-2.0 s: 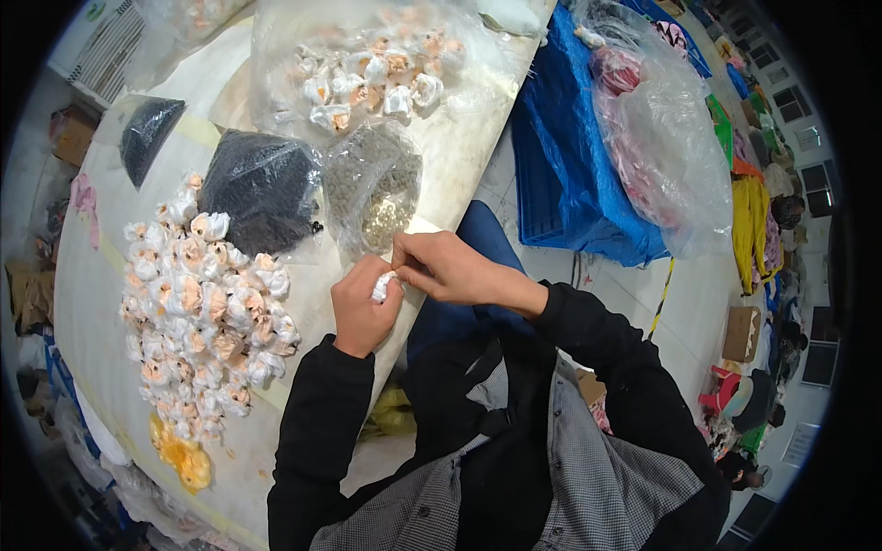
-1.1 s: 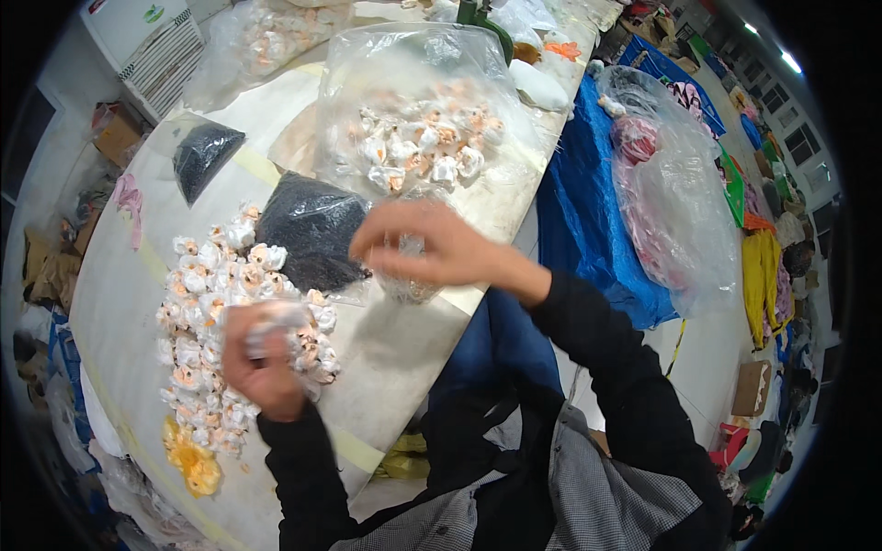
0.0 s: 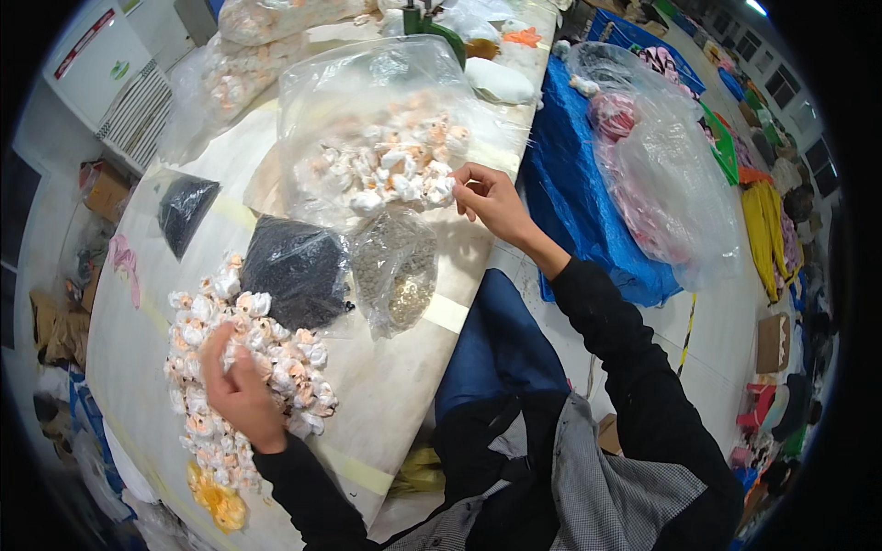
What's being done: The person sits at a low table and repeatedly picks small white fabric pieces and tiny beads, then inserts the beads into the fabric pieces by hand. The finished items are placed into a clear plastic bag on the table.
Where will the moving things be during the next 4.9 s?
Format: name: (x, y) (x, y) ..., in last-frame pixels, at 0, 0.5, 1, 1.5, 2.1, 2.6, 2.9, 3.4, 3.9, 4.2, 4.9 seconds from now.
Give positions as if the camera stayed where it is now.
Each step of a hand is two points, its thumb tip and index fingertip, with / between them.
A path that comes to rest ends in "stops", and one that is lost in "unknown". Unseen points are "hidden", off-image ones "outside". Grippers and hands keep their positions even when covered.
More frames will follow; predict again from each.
white and peach fabric piece: (441, 190) (447, 325) (446, 329) (436, 328) (430, 324) (428, 344) (429, 356) (396, 350) stops
left hand: (246, 350)/(237, 327) (447, 349)/(421, 303) (440, 345)/(427, 314) (421, 346)/(421, 333) (413, 337)/(417, 315) (425, 341)/(422, 338) (430, 350)/(426, 346) (404, 344)/(397, 343) stops
right hand: (451, 188)/(453, 194) (459, 315)/(454, 309) (451, 328)/(453, 316) (438, 330)/(443, 316) (432, 340)/(439, 343) (439, 340)/(449, 342) (439, 346)/(444, 345) (412, 310)/(419, 305) (395, 286)/(396, 277) (407, 299)/(407, 293) (415, 337)/(416, 330)

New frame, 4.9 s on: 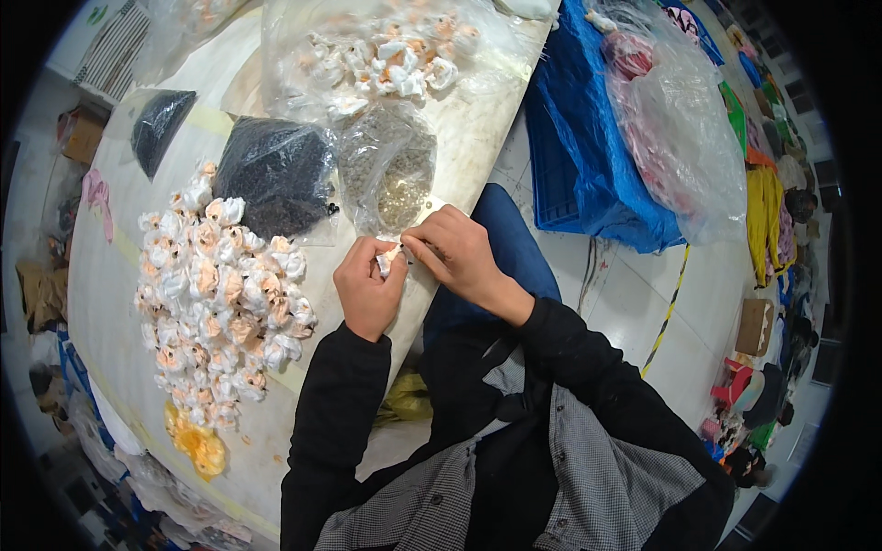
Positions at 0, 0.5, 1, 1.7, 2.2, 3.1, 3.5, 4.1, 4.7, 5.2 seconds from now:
white and peach fabric piece: (389, 258) (391, 261) (393, 263) (394, 263) (396, 264) (398, 244) (407, 268) (391, 267) (389, 265) (396, 269)
left hand: (400, 252)/(390, 252) (403, 253)/(394, 252) (403, 257)/(395, 253) (406, 254)/(396, 250) (407, 256)/(400, 252) (406, 255)/(395, 230) (418, 264)/(418, 245) (403, 260)/(398, 254) (404, 259)/(399, 255) (411, 262)/(407, 258)
right hand: (406, 245)/(408, 238) (411, 249)/(413, 241) (411, 255)/(419, 249) (412, 256)/(419, 247) (412, 256)/(420, 249) (422, 249)/(429, 240) (425, 256)/(430, 248) (431, 210)/(434, 201) (411, 246)/(408, 244) (418, 256)/(425, 252)

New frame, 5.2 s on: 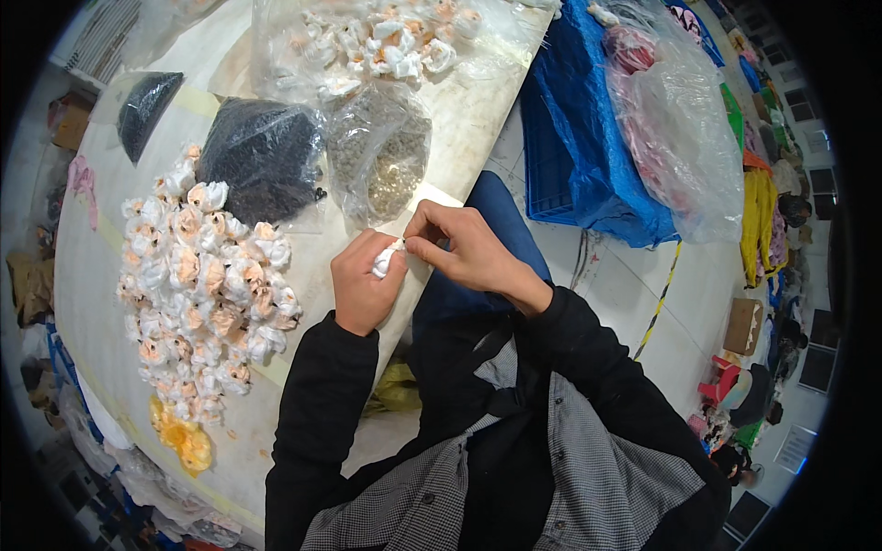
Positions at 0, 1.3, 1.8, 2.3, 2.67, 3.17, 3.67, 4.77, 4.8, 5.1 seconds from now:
white and peach fabric piece: hidden hidden hidden (364, 72) (365, 55) (404, 38) hidden hidden hidden hidden
white and peach fabric piece: hidden hidden hidden hidden hidden hidden hidden (364, 50) (365, 50) (372, 193)
left hand: (402, 250)/(398, 246) (180, 243)/(165, 229) (175, 248)/(145, 228) (236, 230)/(225, 204) (350, 228)/(343, 200) (349, 225)/(343, 198) (358, 227)/(352, 201) (408, 246)/(412, 237) (406, 245)/(411, 236) (369, 234)/(344, 194)
right hand: (410, 245)/(417, 241) (354, 67)/(344, 43) (337, 67)/(332, 51) (377, 83)/(362, 68) (388, 70)/(381, 51) (419, 55)/(419, 40) (416, 73)/(416, 57) (356, 64)/(350, 46) (358, 62)/(350, 44) (391, 210)/(377, 179)

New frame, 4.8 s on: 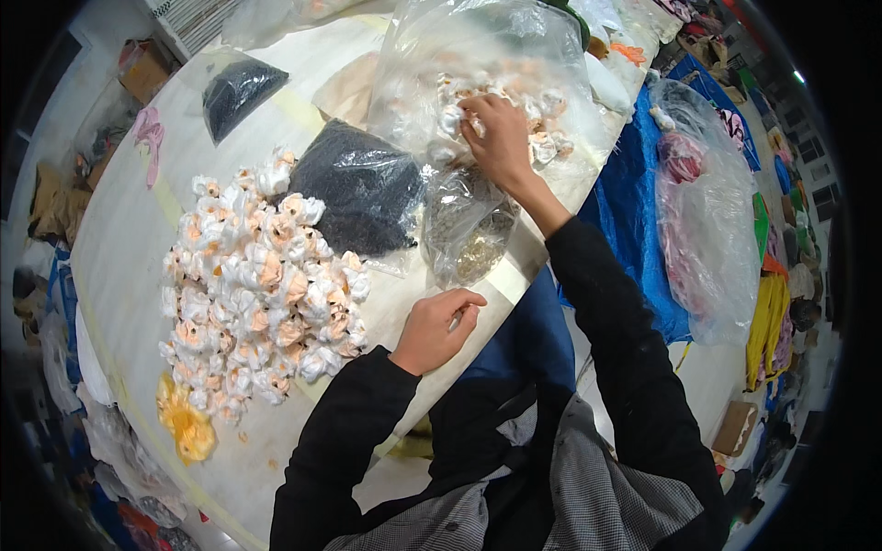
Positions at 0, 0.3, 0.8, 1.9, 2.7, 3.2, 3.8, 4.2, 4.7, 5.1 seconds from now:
white and peach fabric piece: (471, 121) (462, 257) (459, 283) (443, 322) (428, 307) (425, 305) (432, 308) (442, 315) stops
left hand: (472, 308)/(477, 301) (454, 293)/(436, 251) (452, 297)/(442, 267) (458, 316)/(454, 314) (446, 302)/(437, 305) (442, 301)/(436, 302) (447, 306)/(443, 307) (455, 308)/(449, 308) stops
right hand: (462, 131)/(460, 111) (471, 276)/(472, 248) (473, 307)/(478, 283) (468, 308)/(467, 313) (472, 255)/(476, 249) (472, 255)/(477, 248) (458, 295)/(453, 293) (467, 307)/(474, 302) stops

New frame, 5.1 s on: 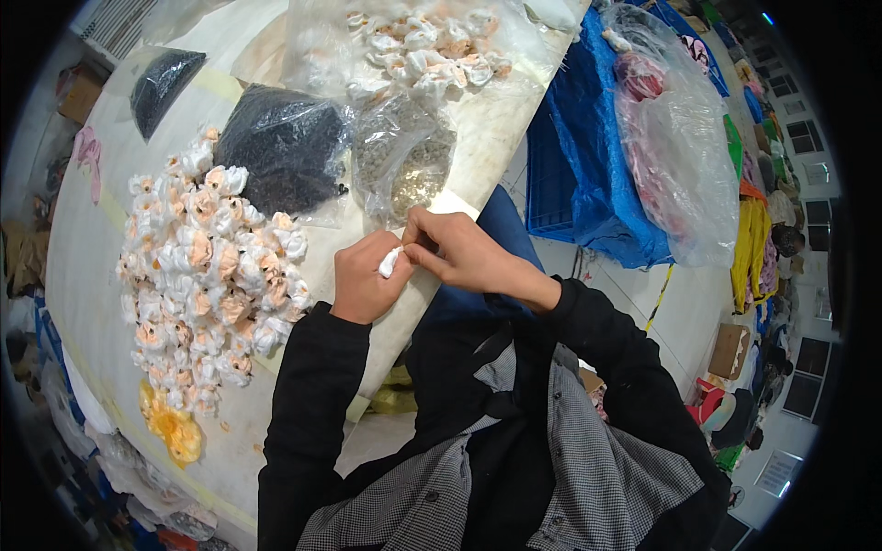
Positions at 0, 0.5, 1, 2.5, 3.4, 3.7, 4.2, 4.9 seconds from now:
white and peach fabric piece: (390, 260) (383, 223) (380, 227) (370, 249) (361, 242) (362, 243) stops
left hand: (404, 254)/(399, 252) (390, 241)/(384, 221) (387, 241)/(380, 223) (387, 244)/(380, 242) (374, 233)/(369, 233) (374, 233)/(369, 232) (378, 235)/(373, 232) (382, 236)/(376, 231)
right hand: (408, 252)/(416, 242) (403, 233)/(410, 223) (399, 234)/(403, 233) (415, 198)/(422, 195) (418, 175)/(416, 167) (413, 175)/(415, 169) (419, 171)/(419, 165) (418, 189)/(416, 180)

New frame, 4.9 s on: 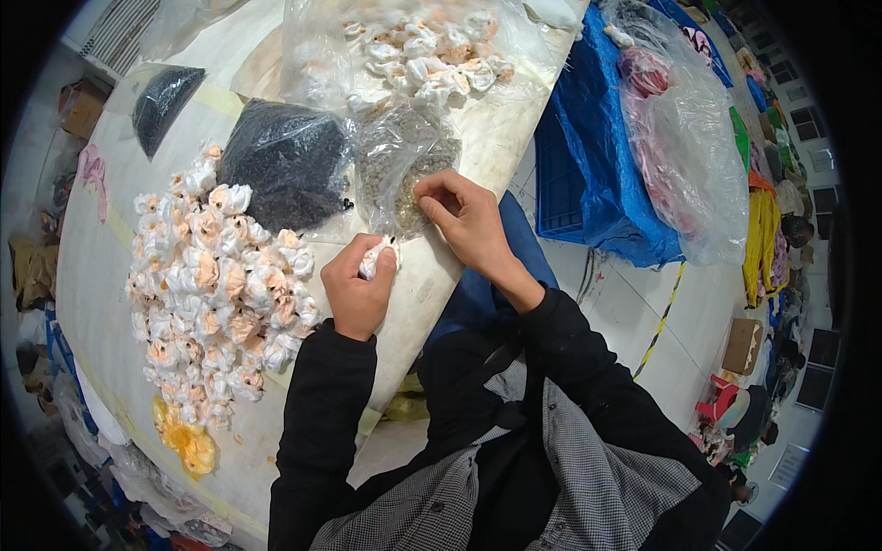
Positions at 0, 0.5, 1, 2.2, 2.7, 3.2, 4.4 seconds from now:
white and peach fabric piece: (375, 258) (377, 256) (383, 258) (393, 264) (389, 266) (381, 257) hidden
left hand: (388, 250)/(382, 244) (389, 250)/(383, 244) (395, 252)/(390, 242) (403, 260)/(400, 247) (400, 258)/(397, 249) (395, 249)/(390, 242) (382, 262)/(364, 209)
right hand: (423, 200)/(421, 191) (428, 201)/(427, 199) (415, 238)/(403, 238) (415, 254)/(422, 247) (404, 254)/(411, 247) (403, 248)/(404, 237) (407, 198)/(417, 197)

